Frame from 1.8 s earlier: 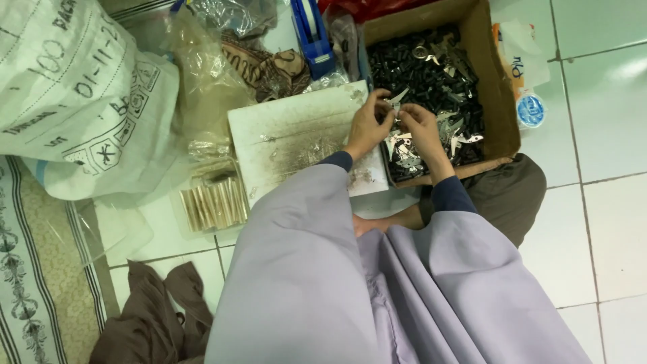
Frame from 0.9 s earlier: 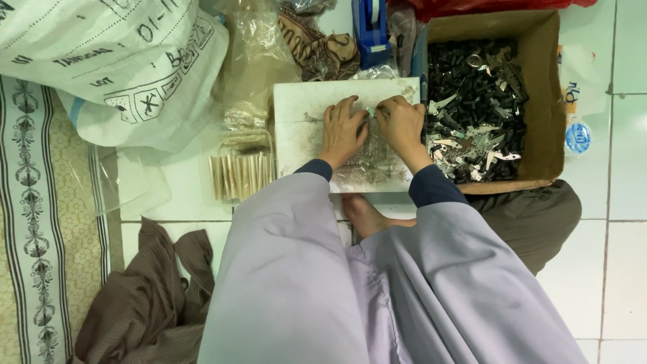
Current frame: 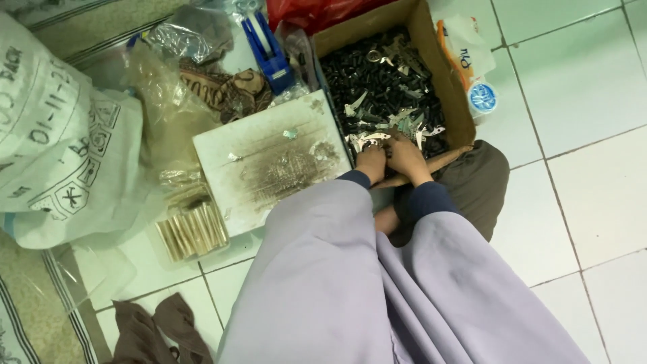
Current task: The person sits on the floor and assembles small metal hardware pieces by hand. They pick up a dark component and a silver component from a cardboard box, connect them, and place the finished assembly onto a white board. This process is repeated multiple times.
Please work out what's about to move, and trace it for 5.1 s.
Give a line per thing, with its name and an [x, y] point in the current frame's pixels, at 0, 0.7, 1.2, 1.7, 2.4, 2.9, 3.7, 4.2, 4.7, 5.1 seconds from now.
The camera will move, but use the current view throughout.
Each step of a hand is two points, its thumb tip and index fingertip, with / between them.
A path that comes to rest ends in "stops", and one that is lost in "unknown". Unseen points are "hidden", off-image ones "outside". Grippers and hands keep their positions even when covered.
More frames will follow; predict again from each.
left hand: [379, 168]/[380, 155] [374, 169]/[367, 152] [371, 142]/[373, 137] [380, 121]/[372, 115] [379, 121]/[378, 117] [367, 147]/[368, 127] [367, 158]/[365, 157] [375, 131]/[373, 129] [386, 126]/[386, 122] [389, 127]/[386, 121]
right hand: [382, 156]/[386, 144] [378, 166]/[378, 153] [383, 136]/[385, 131] [398, 129]/[400, 119] [406, 124]/[408, 115] [384, 134]/[386, 123] [386, 142]/[383, 135] [394, 128]/[397, 117] [385, 125]/[388, 117] [389, 125]/[392, 120]

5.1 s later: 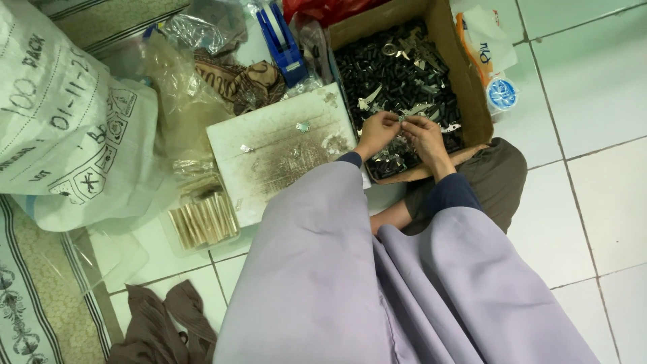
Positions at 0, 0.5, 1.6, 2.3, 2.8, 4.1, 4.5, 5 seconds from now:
small silver metal clip piece: [401, 118] [354, 113] [286, 133] [286, 133] [285, 135] [289, 150] stops
left hand: [401, 125]/[398, 119] [352, 121]/[350, 111] [283, 141]/[275, 127] [284, 141]/[276, 128] [292, 137]/[286, 123] [392, 174]/[387, 155] [388, 164]/[384, 164] [398, 146]/[391, 139]
right hand: [401, 123]/[405, 117] [357, 121]/[360, 109] [291, 137]/[291, 131] [305, 134]/[305, 126] [325, 117]/[324, 110] [401, 163]/[407, 147] [405, 151]/[408, 141] [412, 145]/[410, 138]

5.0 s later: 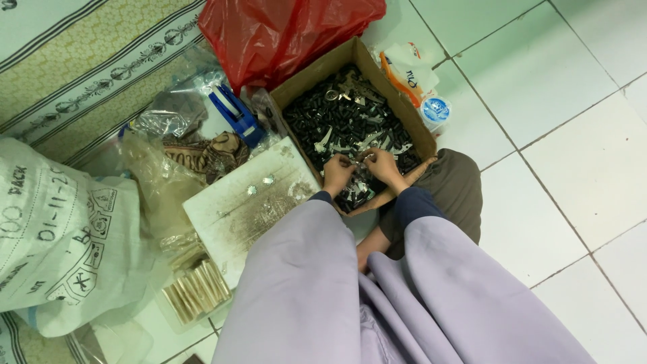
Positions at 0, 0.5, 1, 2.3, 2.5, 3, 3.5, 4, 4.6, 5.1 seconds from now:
small silver metal clip piece: hidden hidden hidden [364, 159] [364, 155] [364, 157] [368, 157] [367, 158] [265, 177] [251, 190]
left hand: [354, 164]/[347, 159] [348, 169]/[348, 161] [349, 168]/[349, 164] [362, 157]/[361, 154] [359, 155]/[360, 153] [360, 155]/[360, 154] [364, 156]/[363, 154] [362, 158]/[362, 155] [255, 184]/[256, 179] [244, 195]/[244, 193]
right hand: [366, 161]/[363, 155] [375, 163]/[368, 161] [371, 162]/[369, 162] [366, 159]/[365, 153] [368, 156]/[371, 147] [364, 161]/[366, 150] [368, 156]/[369, 146] [366, 154]/[366, 148] [277, 182]/[270, 174] [266, 185]/[262, 179]

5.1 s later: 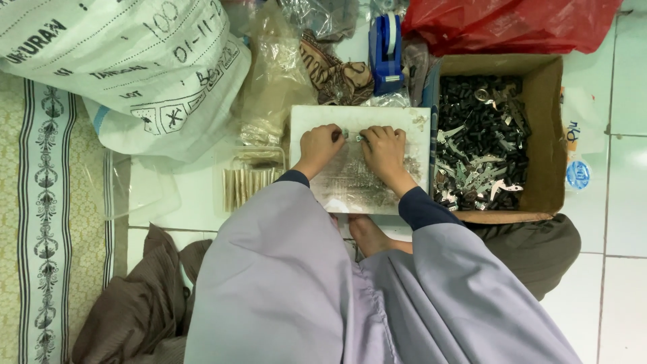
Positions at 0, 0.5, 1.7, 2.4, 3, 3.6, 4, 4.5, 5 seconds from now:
left hand: [340, 137]/[339, 134] [337, 139]/[337, 135] [433, 184]/[439, 176] [421, 190]/[417, 187] [437, 184]/[434, 178] [438, 178]/[435, 174] [441, 175]/[436, 170] [436, 187]/[427, 179] [418, 186]/[423, 179]
right hand: [363, 141]/[362, 133] [364, 141]/[363, 135] [445, 187]/[449, 178] [448, 192]/[450, 182] [462, 185]/[463, 181] [459, 178]/[462, 175] [433, 199]/[442, 180] [447, 197]/[453, 181] [453, 181]/[455, 173]

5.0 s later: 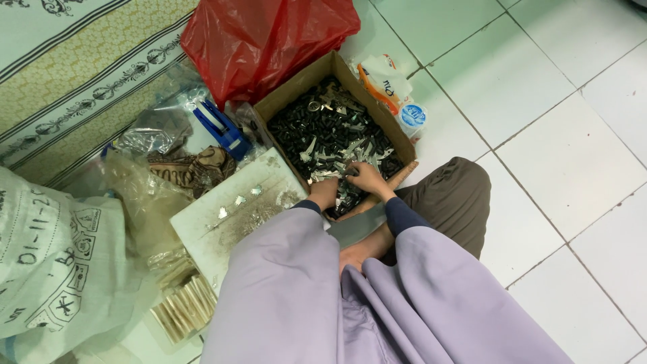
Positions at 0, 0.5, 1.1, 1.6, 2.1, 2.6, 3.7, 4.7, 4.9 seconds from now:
small silver metal clip piece: hidden [351, 166] [348, 158] [346, 159] [347, 162] [345, 158] [282, 202] [280, 193] [278, 193]
left hand: [333, 196]/[334, 187] [355, 177]/[349, 171] [345, 165]/[340, 164] [345, 162]/[345, 158] [347, 166]/[347, 159] [343, 157]/[346, 155] [273, 208]/[269, 207] [270, 201]/[265, 199] [296, 188]/[291, 181]
right hand: [345, 177]/[345, 169] [348, 167]/[347, 161] [357, 152]/[355, 144] [351, 158]/[353, 145] [348, 164]/[357, 137] [346, 157]/[343, 153] [280, 205]/[276, 199] [278, 189]/[276, 185] [302, 162]/[301, 157]

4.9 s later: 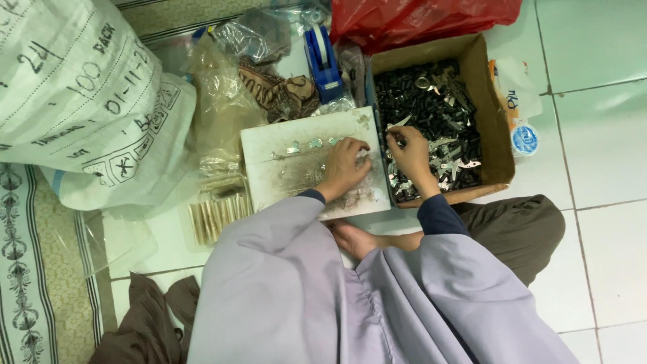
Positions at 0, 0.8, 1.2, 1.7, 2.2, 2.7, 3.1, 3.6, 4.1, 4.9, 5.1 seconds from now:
small silver metal clip piece: hidden hidden hidden hidden [424, 152] [421, 156] [423, 154] [404, 138] [416, 145] [396, 142] [378, 142]
left hand: [369, 159]/[368, 150] [393, 187]/[395, 172] [389, 186]/[384, 177] [393, 179]/[392, 170] [427, 150]/[422, 148] [418, 155]/[414, 151] [423, 157]/[419, 155] [410, 139]/[405, 137] [420, 139]/[414, 139] [393, 143]/[389, 141] [378, 141]/[373, 142]
right hand: [388, 136]/[388, 131] [404, 176]/[418, 154] [405, 180]/[410, 165] [410, 164]/[412, 156] [422, 155]/[424, 152] [428, 151]/[431, 148] [426, 151]/[429, 152] [437, 149]/[437, 144] [421, 161]/[417, 157] [403, 144]/[407, 140] [380, 142]/[384, 140]

